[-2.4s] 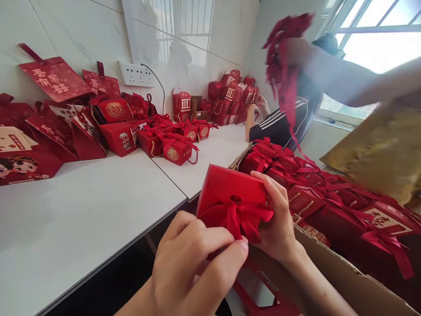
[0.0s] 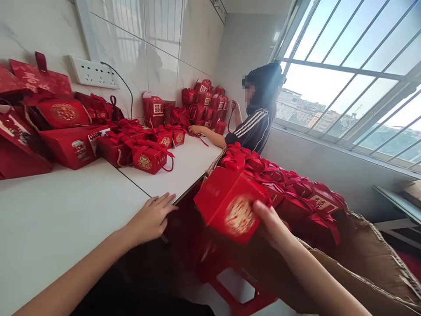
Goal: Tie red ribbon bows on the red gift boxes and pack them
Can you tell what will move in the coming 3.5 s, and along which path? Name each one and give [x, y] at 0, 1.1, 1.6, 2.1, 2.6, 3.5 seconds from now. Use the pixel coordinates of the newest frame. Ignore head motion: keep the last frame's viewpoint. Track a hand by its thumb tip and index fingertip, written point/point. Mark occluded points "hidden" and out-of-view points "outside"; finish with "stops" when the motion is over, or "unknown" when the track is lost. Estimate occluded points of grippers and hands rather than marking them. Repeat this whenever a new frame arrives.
red gift box with ribbon bow and gold emblem: [232, 205] hidden [290, 191] [350, 201] [375, 215] [278, 167]
left hand: [164, 216]/[178, 209] [243, 200]/[243, 193] [248, 208]/[245, 203] [243, 206]/[245, 203] [240, 208]/[245, 203] [238, 212]/[244, 205]

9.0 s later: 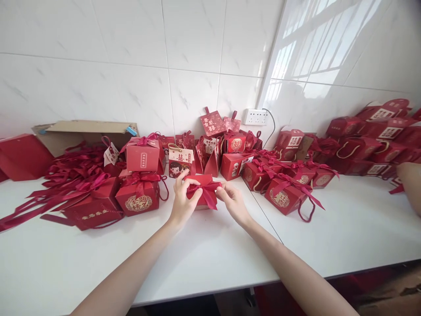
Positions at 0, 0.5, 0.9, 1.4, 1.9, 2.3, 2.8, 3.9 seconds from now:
right hand: [216, 187]/[216, 196] [218, 189]/[218, 191] [213, 201]/[219, 212] [193, 212]/[201, 223] [189, 218]/[200, 231] [213, 192]/[221, 200] [215, 208]/[226, 211] [215, 189]/[219, 191]

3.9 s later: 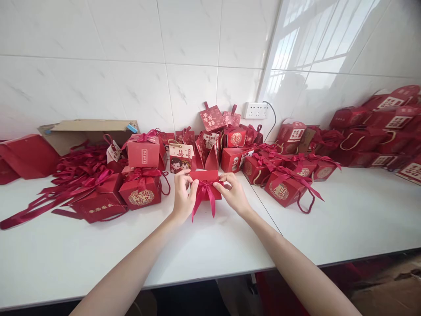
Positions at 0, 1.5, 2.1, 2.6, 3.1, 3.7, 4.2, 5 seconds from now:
left hand: [195, 180]/[193, 183] [197, 178]/[198, 181] [193, 180]/[196, 177] [196, 189]/[201, 180] [195, 178]/[190, 185] [190, 178]/[190, 185] [191, 179]/[191, 184] [193, 176]/[193, 182]

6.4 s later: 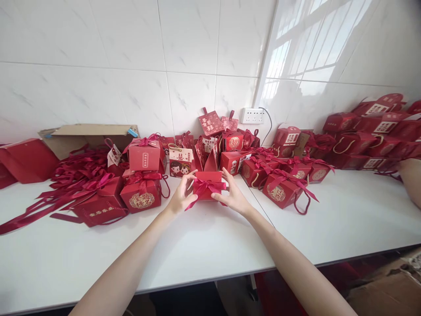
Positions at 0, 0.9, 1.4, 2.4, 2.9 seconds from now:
red gift box with ribbon bow and gold emblem: [208, 186] [209, 185] [211, 184] [232, 199] [253, 214]
left hand: [198, 195]/[196, 182] [202, 190]/[199, 193] [205, 197]/[202, 201] [192, 181]/[189, 188] [204, 184]/[206, 191]
right hand: [211, 194]/[220, 167] [210, 203]/[223, 165] [210, 206]/[228, 166] [251, 185]/[233, 198] [258, 240]/[279, 188]

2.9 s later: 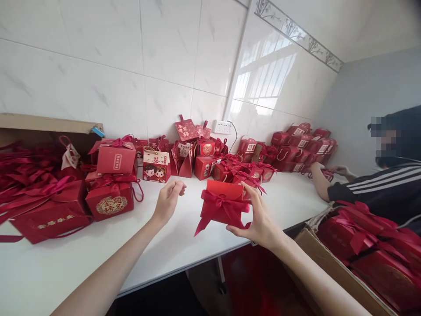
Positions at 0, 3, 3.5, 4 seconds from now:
red gift box with ribbon bow and gold emblem: [224, 204] outside outside [390, 219]
right hand: [227, 223]/[241, 182] outside outside [404, 220]/outside

